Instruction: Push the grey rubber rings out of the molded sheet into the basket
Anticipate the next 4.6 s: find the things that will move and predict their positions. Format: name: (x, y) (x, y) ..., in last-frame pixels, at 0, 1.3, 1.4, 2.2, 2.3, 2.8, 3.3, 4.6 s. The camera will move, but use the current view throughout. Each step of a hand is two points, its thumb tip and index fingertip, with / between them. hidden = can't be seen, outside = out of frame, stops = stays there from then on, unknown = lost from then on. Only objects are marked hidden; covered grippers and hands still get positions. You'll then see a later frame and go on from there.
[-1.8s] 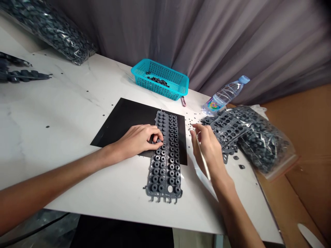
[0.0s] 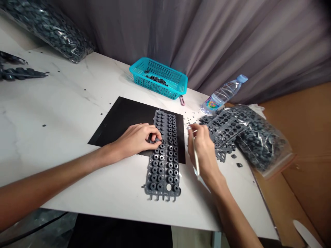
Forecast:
thin white poking tool: (196, 156) (184, 163) (183, 163) (176, 171) (175, 173) (192, 159) (181, 165) (184, 163)
right hand: (191, 132)/(190, 127) (161, 149)/(161, 147) (162, 149)/(161, 147) (160, 145)/(159, 142) (160, 145)/(158, 142) (173, 142)/(171, 139) (160, 147)/(161, 146) (161, 149)/(161, 147)

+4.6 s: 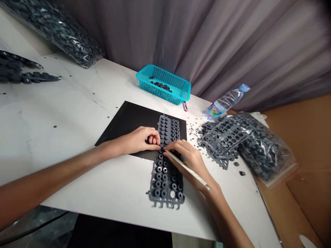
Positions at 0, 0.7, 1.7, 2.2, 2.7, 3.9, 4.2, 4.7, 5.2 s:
thin white poking tool: (187, 169) (181, 175) (191, 163) (189, 164) (185, 169) (202, 155) (214, 150) (198, 162) (185, 163)
left hand: (162, 148)/(157, 146) (162, 147)/(157, 145) (159, 147)/(156, 145) (161, 146)/(162, 142) (163, 146)/(163, 142) (160, 151)/(166, 144) (160, 151)/(165, 144) (157, 149)/(160, 142) (158, 146)/(157, 143)
right hand: (165, 153)/(164, 151) (165, 148)/(163, 145) (171, 150)/(170, 149) (168, 151)/(167, 148) (168, 148)/(165, 143) (188, 135)/(186, 133) (206, 138)/(204, 134) (176, 143)/(176, 143) (163, 150)/(162, 149)

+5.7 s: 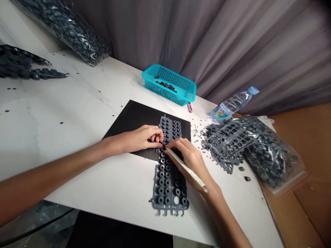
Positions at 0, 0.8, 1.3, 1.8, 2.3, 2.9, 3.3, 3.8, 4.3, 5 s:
thin white poking tool: (186, 169) (207, 161) (202, 161) (191, 161) (188, 166) (214, 149) (213, 152) (191, 161) (187, 161) (185, 168)
left hand: (164, 144)/(160, 143) (164, 146)/(159, 144) (163, 143)/(161, 142) (165, 139)/(168, 138) (162, 147)/(166, 138) (163, 147)/(161, 141) stops
right hand: (167, 149)/(167, 149) (201, 136)/(201, 133) (181, 143)/(182, 141) (173, 147)/(171, 146) (171, 145)/(168, 140) (204, 131)/(200, 130) (205, 140)/(205, 133) (169, 146)/(170, 144) (167, 147)/(167, 145) (167, 145)/(165, 140)

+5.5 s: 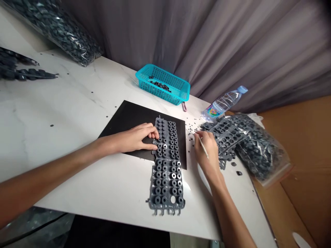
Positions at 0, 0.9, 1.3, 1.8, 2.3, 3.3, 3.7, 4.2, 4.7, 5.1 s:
thin white poking tool: (203, 147) (186, 151) (185, 153) (179, 160) (203, 146) (184, 149) (180, 156) (198, 145) (186, 146) (180, 146)
left hand: (158, 147)/(156, 140) (159, 135)/(162, 134) (157, 143)/(163, 135) (158, 142)/(164, 134) (159, 143)/(161, 133) (158, 142)/(157, 136) (158, 142)/(157, 136) (158, 143)/(158, 136) (159, 133)/(158, 131) (159, 135)/(158, 132)
right hand: (197, 134)/(195, 134) (169, 141)/(167, 139) (168, 141)/(166, 140) (166, 139)/(163, 135) (198, 136)/(198, 130) (163, 141)/(163, 139) (162, 141)/(160, 137) (193, 128)/(192, 126) (169, 134)/(171, 133) (163, 137)/(163, 136)

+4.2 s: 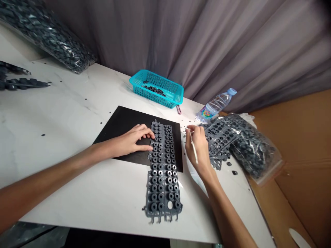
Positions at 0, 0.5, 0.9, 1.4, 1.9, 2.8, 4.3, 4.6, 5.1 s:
thin white poking tool: (194, 147) (182, 149) (176, 149) (175, 151) (176, 151) (175, 151) (174, 153) (173, 153) (171, 154)
left hand: (154, 147)/(154, 140) (155, 137)/(154, 135) stops
right hand: (188, 130)/(187, 129) (165, 138)/(166, 136) (159, 141)/(159, 140) (159, 140)/(159, 139) (159, 138)/(156, 133) (158, 141)/(156, 136) (160, 141)/(158, 140) (158, 141)/(156, 136) (161, 134)/(158, 131)

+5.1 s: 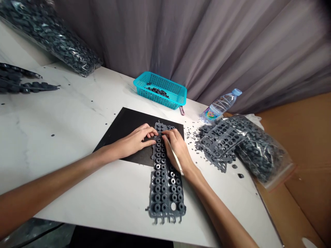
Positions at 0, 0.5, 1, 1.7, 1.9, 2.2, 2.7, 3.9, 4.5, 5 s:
thin white poking tool: (174, 155) (199, 145) (183, 151) (180, 153) (180, 154) (180, 154) (186, 148) (181, 153) (201, 145) (183, 152)
left hand: (157, 141)/(158, 136) (157, 140)/(158, 136) (163, 146)/(162, 134) stops
right hand: (164, 135)/(161, 132) (189, 132)/(189, 126) (165, 142)/(166, 141) (165, 141)/(164, 137) (165, 141)/(163, 137) (167, 135)/(166, 133) (168, 139)/(166, 135) (164, 141)/(162, 136) (183, 129)/(181, 126) (165, 142)/(166, 140)

